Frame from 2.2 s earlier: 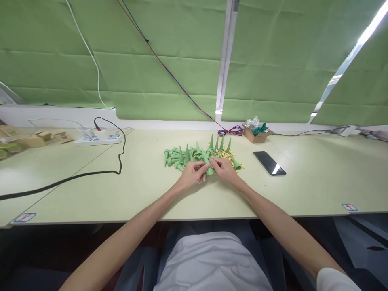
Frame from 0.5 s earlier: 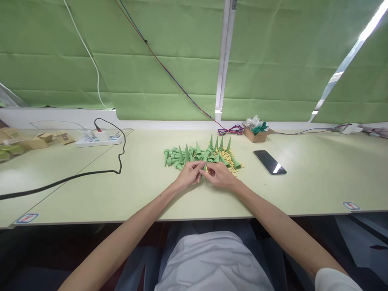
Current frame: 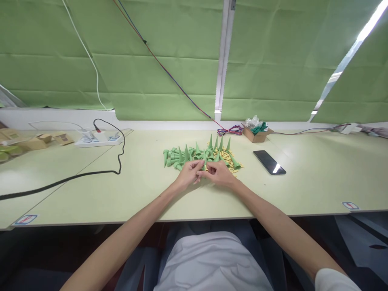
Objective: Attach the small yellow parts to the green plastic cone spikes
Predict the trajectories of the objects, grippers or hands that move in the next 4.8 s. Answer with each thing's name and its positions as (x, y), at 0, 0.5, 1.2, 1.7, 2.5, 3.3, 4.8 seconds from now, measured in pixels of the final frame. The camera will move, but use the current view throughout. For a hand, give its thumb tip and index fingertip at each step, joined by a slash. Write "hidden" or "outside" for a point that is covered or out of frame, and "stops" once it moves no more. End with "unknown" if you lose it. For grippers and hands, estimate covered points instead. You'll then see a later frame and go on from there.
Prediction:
left hand: (207, 160)/(202, 173) (207, 160)/(201, 172) (215, 169)/(211, 172) (210, 168)/(208, 169) (211, 169)/(212, 163) (209, 169)/(211, 165) (208, 171)/(211, 163)
right hand: (198, 173)/(213, 174) (199, 172)/(215, 175) (226, 145)/(228, 157) (220, 155)/(219, 159) (231, 165)/(231, 168) (227, 171)/(230, 172) (219, 160)/(221, 163)

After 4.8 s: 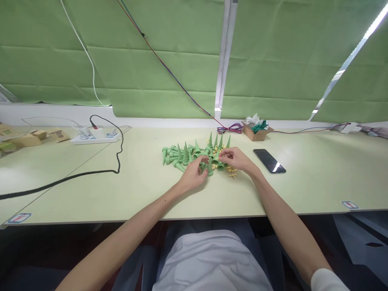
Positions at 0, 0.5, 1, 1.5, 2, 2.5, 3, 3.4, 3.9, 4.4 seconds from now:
small yellow part: (219, 157) (211, 159) (212, 158) (215, 151) (213, 153) (209, 159) (209, 161) stops
left hand: (208, 170)/(211, 162) (201, 169)/(210, 162) (205, 169)/(212, 161) (211, 170)/(208, 173) (204, 158)/(205, 158) (206, 158)/(206, 157) (208, 159)/(207, 158) (208, 160)/(208, 159) stops
right hand: (219, 159)/(220, 162) (212, 160)/(212, 162) (212, 158)/(212, 160) (217, 153)/(216, 155) (215, 154)/(214, 155) (213, 157)/(212, 158) (210, 159)/(211, 162) (210, 159)/(216, 168) stops

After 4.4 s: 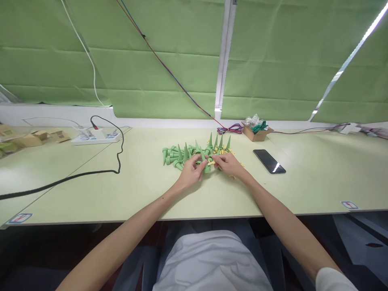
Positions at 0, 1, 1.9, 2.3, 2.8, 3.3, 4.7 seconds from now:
right hand: (211, 156)/(217, 169) (210, 158)/(214, 168) (210, 162)/(212, 165) (210, 159)/(217, 170) (209, 162)/(211, 163) (209, 159)/(219, 170) (209, 160)/(212, 165)

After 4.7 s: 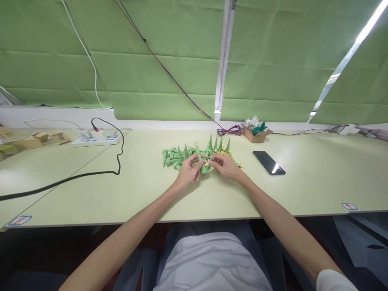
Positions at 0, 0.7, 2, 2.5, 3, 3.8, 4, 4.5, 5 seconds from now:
left hand: (207, 159)/(207, 159) (209, 161)/(208, 160) (207, 161)/(206, 161) (207, 163)/(206, 163) (206, 163)/(207, 162) (206, 166)/(208, 165) (206, 166)/(208, 166) (207, 167)/(208, 168) (207, 168)/(209, 169)

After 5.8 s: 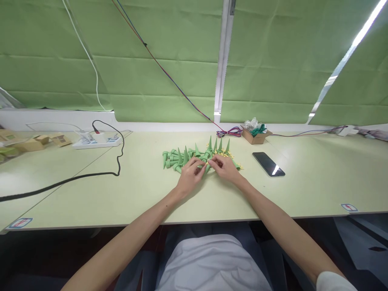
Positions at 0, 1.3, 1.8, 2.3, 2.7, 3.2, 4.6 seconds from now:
green plastic cone spike: (207, 167) (206, 166) (214, 158) (201, 146) (202, 149) (203, 145) (203, 145)
left hand: (206, 166)/(207, 165) (205, 165)/(207, 160) (214, 180)/(208, 189) (216, 181)/(207, 191) (216, 181)/(207, 191) (216, 181)/(207, 191) (218, 163)/(220, 165)
right hand: (208, 162)/(213, 167) (210, 163)/(213, 165) (217, 150)/(221, 157) (206, 137)/(206, 142) (206, 141)/(205, 146) (205, 143)/(205, 141) (219, 163)/(216, 162)

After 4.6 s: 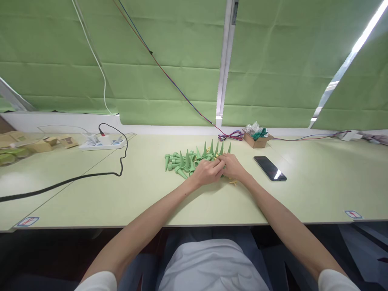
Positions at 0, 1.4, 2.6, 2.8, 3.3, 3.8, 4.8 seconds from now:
left hand: (220, 167)/(221, 169) (212, 156)/(213, 157) (210, 154)/(208, 153) (211, 155)/(210, 153) (213, 154)/(208, 156) (213, 155)/(210, 161) (214, 158)/(211, 160)
right hand: (221, 167)/(218, 165) (219, 160)/(218, 160) (216, 172)/(217, 171) (217, 176)/(217, 172) (215, 175)/(215, 174) (214, 172)/(214, 174) (218, 155)/(217, 159)

